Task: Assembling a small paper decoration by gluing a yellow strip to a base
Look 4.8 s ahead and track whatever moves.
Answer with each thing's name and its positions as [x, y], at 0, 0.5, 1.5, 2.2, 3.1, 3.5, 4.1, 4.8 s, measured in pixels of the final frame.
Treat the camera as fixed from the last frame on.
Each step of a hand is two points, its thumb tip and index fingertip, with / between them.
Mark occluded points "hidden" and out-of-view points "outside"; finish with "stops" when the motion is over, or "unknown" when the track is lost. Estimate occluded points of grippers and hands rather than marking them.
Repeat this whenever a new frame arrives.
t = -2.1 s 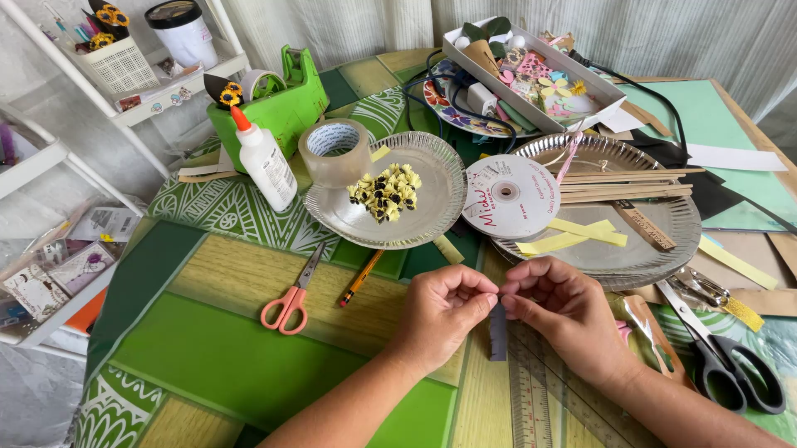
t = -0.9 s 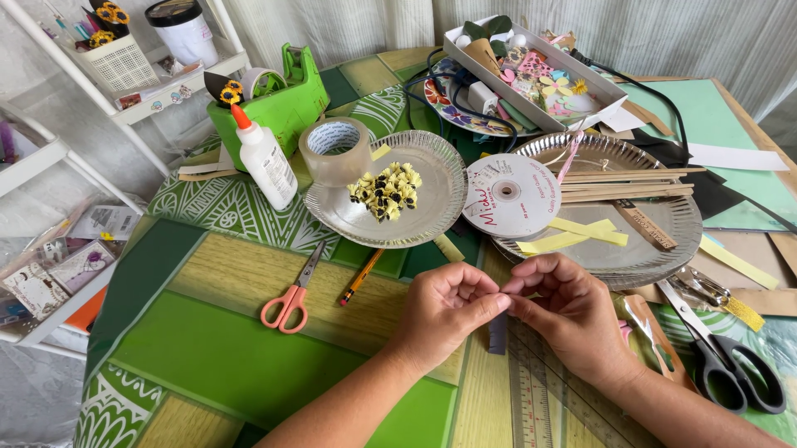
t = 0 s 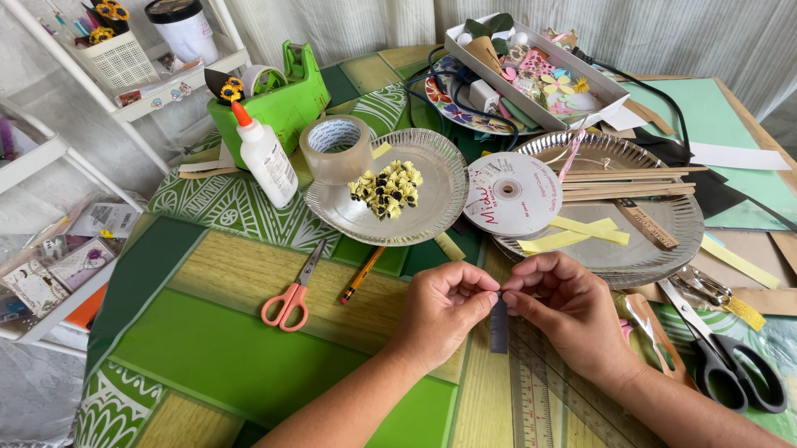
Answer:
black paper strip: [499, 324] [499, 324] [499, 322] [500, 319] [498, 312] [500, 312] [495, 313] [500, 285]
left hand: [495, 294]/[496, 292] [499, 295]/[498, 293] [493, 294]/[496, 291] [497, 294]/[499, 292] [498, 291]/[493, 288] [492, 284]/[490, 284] [494, 291]/[491, 288] [498, 268]/[494, 264]
right hand: [510, 300]/[517, 274] [510, 302]/[518, 276] [508, 304]/[518, 277] [510, 303]/[517, 274] [506, 308]/[516, 267] [511, 301]/[519, 266] [509, 300]/[517, 266] [512, 276]/[524, 237]

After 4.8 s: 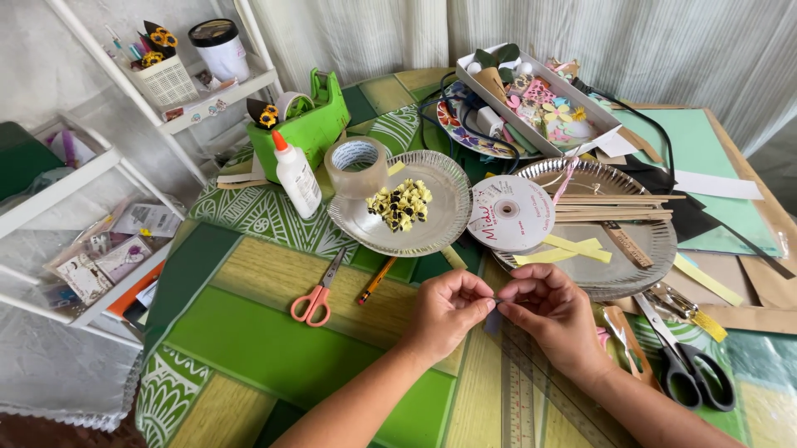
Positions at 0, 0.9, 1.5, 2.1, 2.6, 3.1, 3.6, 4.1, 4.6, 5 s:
black paper strip: [494, 316] [502, 240] [497, 245] [505, 240] [503, 244] [502, 244] [501, 243] [497, 241] stops
left hand: [493, 301]/[489, 298] [487, 219]/[488, 208] [490, 235]/[485, 217] [499, 233]/[493, 217] [495, 231]/[490, 221] [479, 237]/[492, 216] [496, 236]/[488, 215] [493, 237]/[484, 215] [487, 231]/[479, 215] [489, 232]/[479, 214]
right hand: [505, 309]/[515, 277] [508, 225]/[506, 212] [507, 238]/[511, 221] [513, 245]/[529, 218] [520, 243]/[532, 205] [521, 241]/[534, 205] [516, 241]/[533, 201] [511, 244]/[528, 198] [508, 241]/[523, 197] [504, 243]/[527, 196]

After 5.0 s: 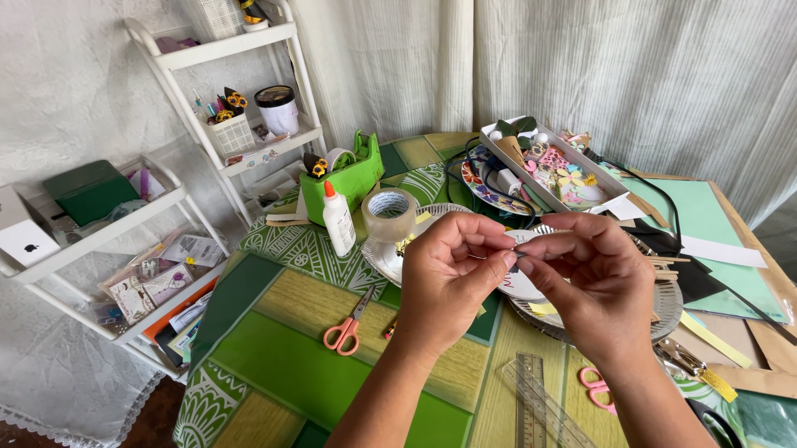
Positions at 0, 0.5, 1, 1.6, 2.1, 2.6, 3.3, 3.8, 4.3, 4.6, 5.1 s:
black paper strip: [516, 259] [512, 255] [511, 257] [508, 253] [507, 253] [518, 242] [520, 246] hidden hidden hidden hidden
left hand: [511, 255]/[503, 238] [507, 255]/[494, 227] [505, 260]/[494, 227] [500, 252]/[482, 211] [505, 258]/[493, 215] [522, 253]/[514, 243] [524, 253]/[518, 244] [660, 354]/[620, 278] [584, 315]/[535, 223] [402, 242]/[395, 194] [394, 236]/[392, 192]
right hand: [524, 266]/[548, 224] [523, 264]/[549, 222] [519, 269]/[544, 223] [537, 256]/[537, 220] [525, 264]/[526, 225] [527, 257]/[566, 222] [542, 262]/[577, 224] [751, 263]/[644, 159] [608, 270]/[539, 202] [488, 345]/[451, 255] [456, 300]/[485, 234]

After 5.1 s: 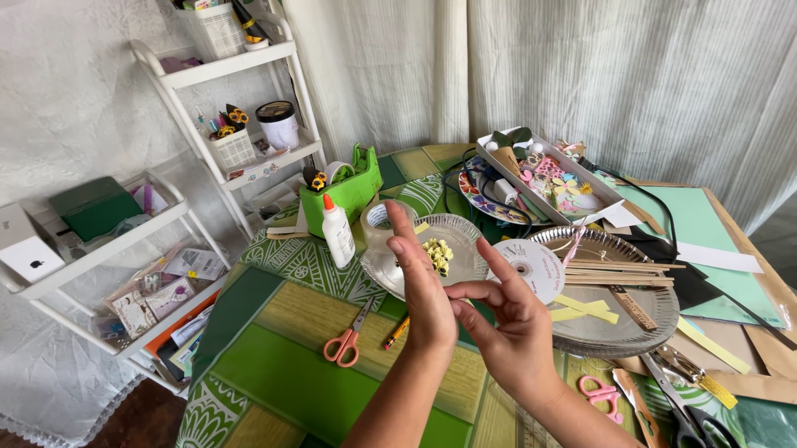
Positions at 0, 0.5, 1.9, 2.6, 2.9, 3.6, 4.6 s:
black paper strip: hidden [504, 255] hidden hidden hidden [451, 294] [501, 261]
left hand: [394, 246]/[392, 203] [489, 255]/[493, 245] [584, 309]/[581, 306] [514, 269]/[479, 223] [391, 244]/[373, 207] [392, 238]/[402, 205] [494, 265]/[495, 267]
right hand: [456, 308]/[483, 243] [502, 267]/[558, 201] [671, 239]/[576, 189] [587, 288]/[502, 226] [497, 328]/[450, 258] [455, 307]/[488, 238] [502, 269]/[544, 220]

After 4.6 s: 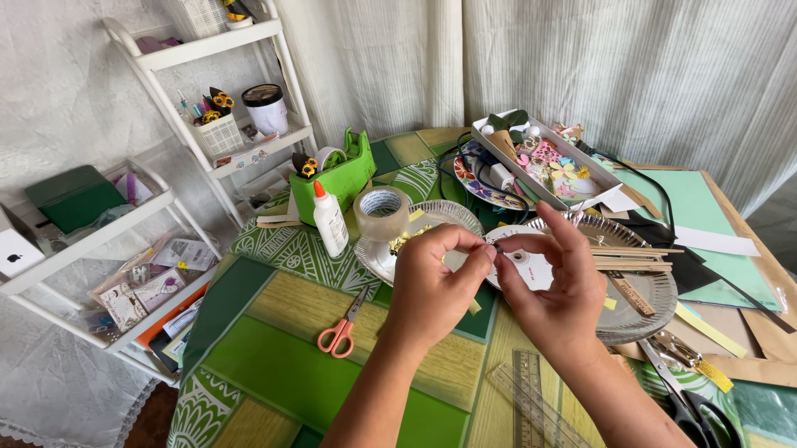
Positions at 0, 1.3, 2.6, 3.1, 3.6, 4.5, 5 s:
black paper strip: [497, 248] hidden hidden [448, 290] [514, 240] [504, 247] [503, 246]
left hand: [489, 252]/[491, 254] [655, 357]/[606, 260] [348, 232]/[359, 183] [387, 225]/[401, 190] [495, 259]/[503, 247] [493, 250]/[494, 248] [495, 254]/[489, 240]
right hand: [498, 256]/[541, 204] [733, 247]/[617, 162] [449, 315]/[466, 245] [453, 301]/[480, 231] [520, 250]/[517, 221] [510, 252]/[514, 232] [511, 249]/[516, 223]

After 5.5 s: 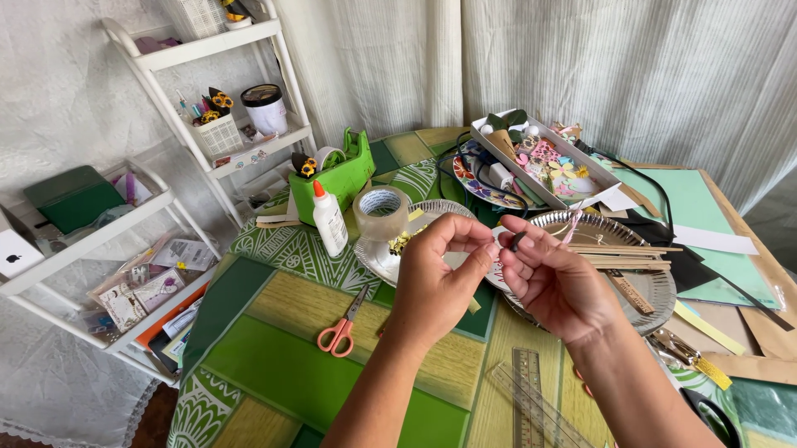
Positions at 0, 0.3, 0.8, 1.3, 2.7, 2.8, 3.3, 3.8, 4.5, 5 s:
left hand: [492, 248]/[490, 239] [491, 246]/[494, 239] [505, 257]/[493, 237] [498, 251]/[496, 243] [528, 289]/[536, 253] [525, 281]/[537, 244] [531, 253]/[539, 251] [556, 292]/[577, 283] [604, 319]/[544, 228] [428, 239]/[406, 200]
right hand: [524, 243]/[507, 223] [523, 243]/[506, 227] [511, 241]/[534, 201] [508, 246]/[539, 200] [520, 255]/[526, 236] [528, 249]/[532, 239] [529, 258]/[532, 256] [694, 238]/[574, 167] [701, 267]/[595, 165] [538, 337]/[475, 233]

